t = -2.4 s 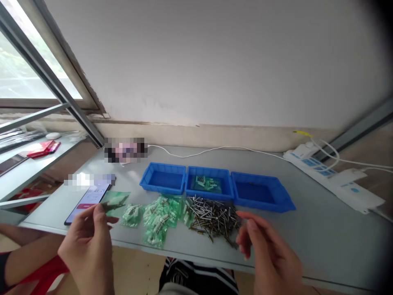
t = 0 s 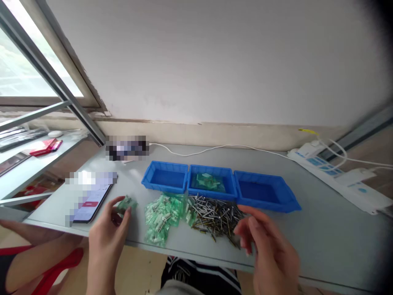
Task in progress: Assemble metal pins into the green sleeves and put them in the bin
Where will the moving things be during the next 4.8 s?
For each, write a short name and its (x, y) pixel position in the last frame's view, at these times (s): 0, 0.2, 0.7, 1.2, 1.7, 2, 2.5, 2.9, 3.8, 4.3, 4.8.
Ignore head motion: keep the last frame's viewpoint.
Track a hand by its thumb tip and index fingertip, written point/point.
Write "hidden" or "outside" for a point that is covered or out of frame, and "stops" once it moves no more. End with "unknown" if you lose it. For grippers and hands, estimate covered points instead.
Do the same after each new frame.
small green bag of sleeves: (127, 205) (132, 199) (207, 216) (207, 217) (209, 221) (214, 188) (213, 183) stops
small green bag of sleeves: hidden hidden hidden hidden hidden hidden (159, 212) (158, 212) (195, 212) (206, 218) (208, 222)
left hand: (129, 208)/(124, 199) (140, 204)/(129, 189) (205, 220)/(195, 194) (202, 215)/(195, 231) (197, 210)/(203, 214) (183, 204)/(182, 186) (159, 216)/(150, 214) (158, 213)/(148, 215) (193, 218)/(181, 224) (198, 212)/(194, 218) (199, 212)/(199, 207)
right hand: (250, 216)/(241, 211) (245, 217)/(235, 213) (222, 218)/(218, 217) (220, 215)/(219, 226) (228, 219)/(218, 218) (228, 217)/(223, 198) (230, 213)/(224, 206) (238, 214)/(231, 209) (201, 223)/(197, 226) (217, 217)/(211, 220) (223, 217)/(220, 217)

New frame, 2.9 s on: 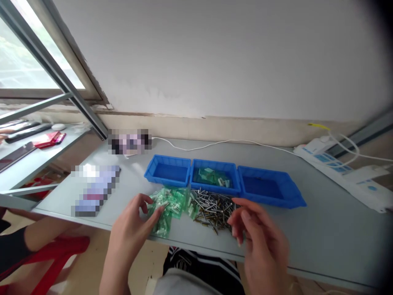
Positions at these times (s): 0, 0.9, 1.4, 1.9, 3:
small green bag of sleeves: (161, 205) (198, 206) (210, 211) (211, 215) (211, 215)
left hand: (161, 206)/(151, 208) (197, 211)/(184, 217) (202, 205)/(197, 212) (202, 205)/(202, 201) (202, 204)/(208, 209)
right hand: (243, 208)/(235, 203) (204, 216)/(200, 219) (221, 211)/(215, 213) (227, 210)/(224, 211) (230, 215)/(219, 214)

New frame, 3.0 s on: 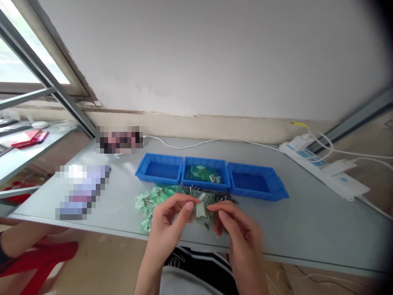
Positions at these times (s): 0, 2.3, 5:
small green bag of sleeves: (202, 210) (211, 175) (211, 175)
left hand: (193, 200)/(198, 204) (115, 144)/(105, 135) (143, 205)/(144, 190)
right hand: (219, 209)/(209, 209) (273, 205)/(264, 202) (313, 231)/(303, 230)

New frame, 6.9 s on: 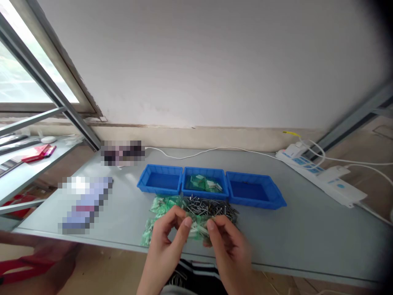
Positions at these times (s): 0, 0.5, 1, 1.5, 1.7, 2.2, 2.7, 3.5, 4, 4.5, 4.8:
small green bag of sleeves: (198, 227) (199, 220) (198, 216) (196, 212) (204, 180) stops
small green bag of sleeves: (148, 233) (148, 233) (148, 233) (148, 233) (148, 233) (148, 233) (157, 232) (154, 242) (151, 235) (146, 219) (200, 222)
left hand: (190, 215)/(187, 230) (186, 206)/(182, 223) (187, 206)/(181, 228) (180, 202)/(178, 223) (146, 196)/(148, 216) (152, 198)/(152, 203) (157, 221)/(147, 222) (153, 225)/(148, 228) (154, 221)/(144, 220) (149, 212)/(139, 218) (200, 212)/(191, 218)
right hand: (208, 218)/(207, 235) (211, 214)/(212, 235) (221, 213)/(210, 224) (205, 209)/(205, 232) (213, 190)/(209, 197) (245, 210)/(236, 227) (250, 210)/(240, 221) (247, 209)/(237, 220) (249, 212)/(239, 223) (241, 211)/(231, 221) (206, 218)/(204, 233)

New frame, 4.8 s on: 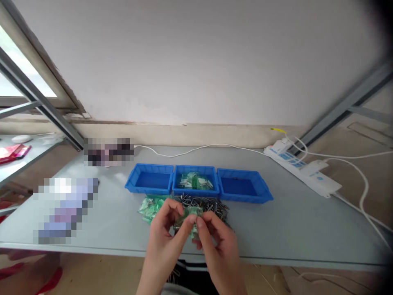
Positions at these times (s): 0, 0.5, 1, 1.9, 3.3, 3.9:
small green bag of sleeves: (190, 223) (196, 215) (191, 212) (197, 180) stops
small green bag of sleeves: (148, 206) (148, 206) (148, 206) (147, 205) (193, 215) (191, 216)
left hand: (190, 212)/(180, 218) (189, 207)/(184, 221) (180, 205)/(184, 200) (146, 206)/(141, 211) (187, 206)/(181, 220) (178, 211)/(189, 210)
right hand: (196, 218)/(193, 233) (205, 210)/(201, 219) (201, 210)/(197, 213) (244, 207)/(235, 207) (200, 209)/(202, 220) (213, 219)/(199, 215)

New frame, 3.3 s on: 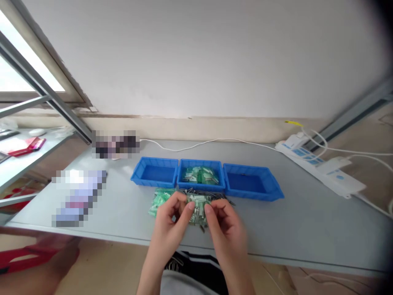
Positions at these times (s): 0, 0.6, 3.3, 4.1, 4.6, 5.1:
small green bag of sleeves: (198, 210) (196, 211) (201, 175) stops
small green bag of sleeves: (160, 201) (160, 201) (160, 201) (155, 200) (177, 204) (184, 210)
left hand: (192, 200)/(185, 214) (182, 205)/(193, 204) (129, 211)/(126, 199) (156, 200)/(142, 212) (169, 199)/(167, 212) (173, 201)/(168, 223)
right hand: (205, 204)/(207, 215) (218, 214)/(204, 210) (244, 206)/(229, 208) (238, 204)/(227, 208) (209, 213)/(201, 213) (193, 206)/(194, 222)

